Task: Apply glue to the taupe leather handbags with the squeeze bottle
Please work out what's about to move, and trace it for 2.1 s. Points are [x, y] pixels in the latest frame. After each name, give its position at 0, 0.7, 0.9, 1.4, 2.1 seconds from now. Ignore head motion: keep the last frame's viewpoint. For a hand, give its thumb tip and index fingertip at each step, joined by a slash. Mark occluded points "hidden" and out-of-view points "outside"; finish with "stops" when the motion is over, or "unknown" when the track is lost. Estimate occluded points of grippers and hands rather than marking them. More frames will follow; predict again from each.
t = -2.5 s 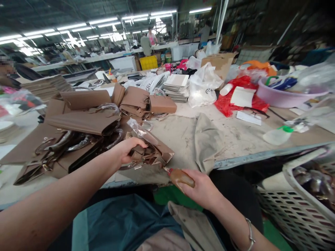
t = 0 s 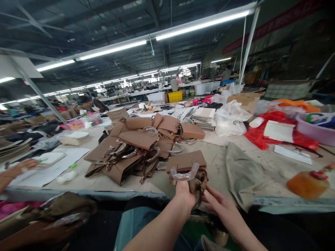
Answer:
left hand: [188, 170]/[190, 169] [180, 192]/[182, 178] [185, 188]/[190, 173] [179, 170]/[188, 164] [181, 172]/[188, 160]
right hand: [207, 192]/[203, 189] [197, 174]/[196, 178] [196, 179]/[193, 179] [190, 174]/[190, 177] [193, 172]/[188, 169]

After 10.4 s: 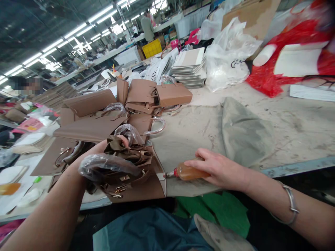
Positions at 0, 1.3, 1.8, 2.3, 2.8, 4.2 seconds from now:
amber glue squeeze bottle: [191, 172] [199, 156] [192, 154] [192, 155] [194, 165] [198, 162]
taupe leather handbag: hidden [142, 165] [143, 165] [144, 165] [143, 168] [143, 174]
right hand: [205, 170]/[185, 165] [207, 159]/[195, 147] [200, 158]/[188, 147] [201, 160]/[188, 149] [201, 166]/[188, 156] [203, 164]/[191, 154]

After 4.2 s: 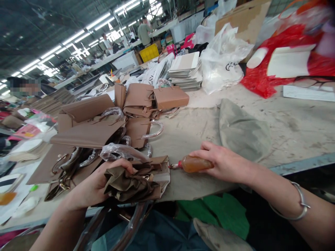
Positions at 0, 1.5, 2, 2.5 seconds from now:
amber glue squeeze bottle: [195, 165] [195, 167] [195, 178] [197, 184]
taupe leather handbag: [140, 180] hidden [142, 196] [143, 198]
right hand: [201, 167]/[189, 157] [198, 172]/[189, 162] [202, 186]/[190, 173] [204, 190]/[190, 177]

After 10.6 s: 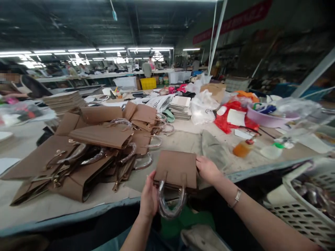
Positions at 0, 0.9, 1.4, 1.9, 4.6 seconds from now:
taupe leather handbag: [176, 171] [173, 169] [171, 171] [167, 172] [158, 179]
left hand: [150, 174]/[156, 170] [168, 203]/[161, 187] [177, 198]/[170, 190] [164, 192]/[166, 185] [151, 196]/[145, 187]
right hand: [198, 167]/[193, 168] [187, 198]/[184, 178] [185, 176]/[187, 183] [177, 179]/[176, 174] [162, 177]/[157, 172]

